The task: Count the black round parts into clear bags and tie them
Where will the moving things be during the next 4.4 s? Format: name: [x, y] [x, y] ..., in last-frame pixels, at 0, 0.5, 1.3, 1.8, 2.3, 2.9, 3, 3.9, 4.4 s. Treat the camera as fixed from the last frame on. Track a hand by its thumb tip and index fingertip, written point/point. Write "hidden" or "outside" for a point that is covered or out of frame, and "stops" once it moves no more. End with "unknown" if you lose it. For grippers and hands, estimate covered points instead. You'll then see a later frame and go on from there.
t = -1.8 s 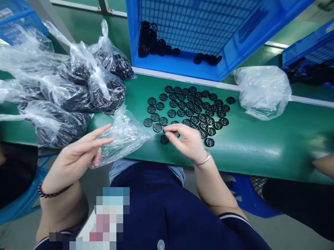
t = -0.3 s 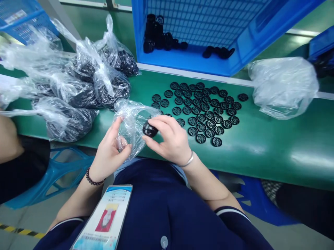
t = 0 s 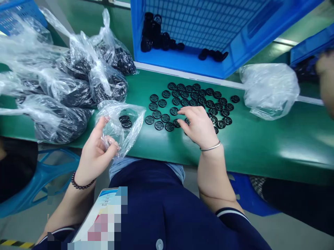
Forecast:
open clear plastic bag: [122, 126] [122, 126] [116, 127] [116, 126] [115, 128] [112, 129] stops
stack of black round parts: [176, 124] [169, 127] hidden hidden hidden hidden hidden hidden hidden
stack of black round parts: hidden hidden [158, 124] [166, 118] [163, 120] hidden hidden hidden hidden
stack of black round parts: hidden hidden hidden hidden hidden [159, 118] [160, 119] [117, 125] hidden
left hand: [120, 141]/[106, 113] [118, 138]/[106, 111] [111, 140]/[98, 113] [111, 139]/[98, 113] [112, 138]/[98, 114] [109, 140]/[96, 116] [109, 140]/[96, 115] [107, 139]/[90, 113] [108, 137]/[92, 110]
right hand: [176, 120]/[173, 114] [169, 130]/[166, 121] [156, 126]/[158, 120] [163, 119]/[165, 111] [158, 121]/[157, 114] [158, 121]/[158, 117] [156, 121]/[156, 114] [126, 122]/[128, 109] [155, 107]/[155, 100]

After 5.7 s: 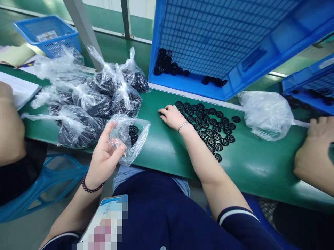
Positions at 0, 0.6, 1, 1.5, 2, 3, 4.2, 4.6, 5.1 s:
open clear plastic bag: [129, 138] [134, 128] [151, 133] [157, 130] [154, 135] [156, 135] [166, 115] [165, 113] [162, 113]
stack of black round parts: [162, 112] [139, 129] hidden hidden hidden hidden hidden hidden hidden
stack of black round parts: hidden [184, 126] [185, 126] [191, 126] [180, 132] hidden hidden hidden hidden
stack of black round parts: hidden hidden hidden hidden hidden [182, 110] [182, 103] [180, 105] hidden
left hand: [124, 144]/[113, 120] [128, 145]/[119, 120] [143, 147]/[136, 123] [155, 140]/[159, 133] [143, 128]/[154, 119] [143, 128]/[153, 118] [160, 107]/[154, 87] [160, 106]/[154, 87] [157, 107]/[151, 86]
right hand: [162, 115]/[159, 111] [138, 139]/[135, 120] [181, 125]/[183, 123] [191, 126]/[192, 122] [174, 135]/[170, 126] [180, 114]/[182, 108] [182, 103]/[182, 96] [179, 105]/[177, 102] [195, 97]/[192, 92]

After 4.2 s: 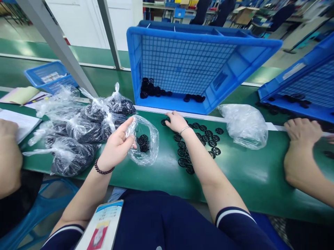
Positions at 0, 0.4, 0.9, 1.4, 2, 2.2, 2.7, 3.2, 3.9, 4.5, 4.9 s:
stack of black round parts: hidden hidden hidden [184, 120] [163, 127] hidden hidden hidden hidden hidden hidden
stack of black round parts: hidden hidden hidden hidden hidden hidden [184, 129] [170, 131] hidden hidden hidden
stack of black round parts: hidden hidden hidden hidden hidden hidden hidden hidden [180, 144] [163, 141] hidden
right hand: [165, 122]/[165, 115] [163, 124]/[162, 120] [171, 119]/[169, 114] [182, 123]/[182, 117] [160, 130]/[155, 122] [160, 125]/[158, 116] [182, 131]/[180, 126] [168, 133]/[165, 127] [186, 146]/[177, 142] [162, 142]/[157, 139] [184, 123]/[185, 121]

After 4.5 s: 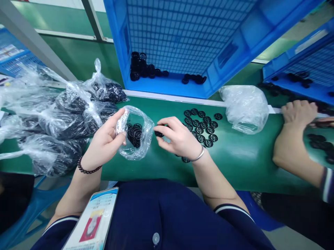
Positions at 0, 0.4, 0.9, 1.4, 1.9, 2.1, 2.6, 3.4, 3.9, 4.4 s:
stack of black round parts: hidden hidden [187, 112] [179, 126] hidden hidden hidden hidden hidden hidden
stack of black round parts: hidden hidden hidden hidden hidden [201, 112] [192, 110] [195, 121] [183, 117] hidden
right hand: [158, 135]/[152, 131] [182, 110]/[184, 107] [183, 112]/[187, 109] [180, 128]/[176, 123] [175, 109]/[175, 100] [198, 112]/[200, 106] [189, 110]/[188, 106] [199, 124]/[194, 116] [180, 120]/[177, 115] [179, 121]/[183, 114]

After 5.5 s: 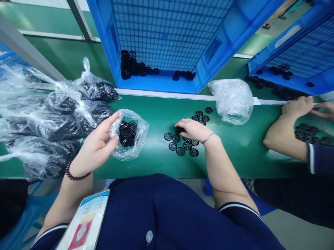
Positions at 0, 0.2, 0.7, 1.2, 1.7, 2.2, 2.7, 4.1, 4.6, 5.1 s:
open clear plastic bag: [128, 135] [129, 135] [125, 134] [126, 134] [126, 135] [129, 134] [127, 135] [122, 136] [125, 133] [127, 134]
stack of black round parts: hidden hidden [166, 137] [168, 135] [131, 135] hidden hidden hidden hidden hidden
stack of black round parts: hidden hidden hidden hidden hidden [185, 129] [179, 132] hidden hidden hidden
stack of black round parts: hidden hidden hidden hidden hidden hidden hidden [196, 156] [196, 152] [162, 140]
left hand: [119, 135]/[117, 111] [120, 136]/[118, 111] [116, 135]/[113, 111] [116, 135]/[112, 110] [120, 136]/[118, 110] [120, 134]/[119, 110] [118, 136]/[116, 111] [114, 136]/[110, 111] [117, 132]/[113, 108] [117, 135]/[114, 110]
right hand: [181, 131]/[174, 127] [181, 131]/[174, 128] [164, 126]/[162, 120] [168, 137]/[166, 131] [135, 140]/[131, 131] [184, 130]/[187, 124] [176, 134]/[173, 129] [138, 142]/[136, 130] [193, 151]/[195, 148] [160, 142]/[157, 135]

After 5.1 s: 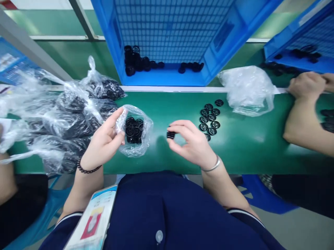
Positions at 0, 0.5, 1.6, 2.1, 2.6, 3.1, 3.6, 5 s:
open clear plastic bag: [135, 131] [137, 112] [160, 124] [160, 126] [161, 126] [162, 126] [160, 127] [157, 128]
stack of black round parts: hidden hidden [215, 131] [218, 113] [207, 126] [186, 123] hidden hidden
stack of black round parts: hidden hidden hidden hidden hidden hidden [204, 124] [214, 106]
left hand: [125, 131]/[121, 107] [120, 121]/[110, 96] [147, 130]/[140, 105] [147, 133]/[141, 106] [147, 131]/[142, 106] [150, 133]/[146, 107] [146, 131]/[142, 106] [142, 132]/[137, 108]
right hand: [168, 138]/[164, 131] [160, 115]/[154, 115] [211, 130]/[213, 126] [207, 112]/[209, 108] [205, 126]/[206, 121] [183, 131]/[190, 116] [200, 122]/[205, 121] [209, 106]/[212, 103]

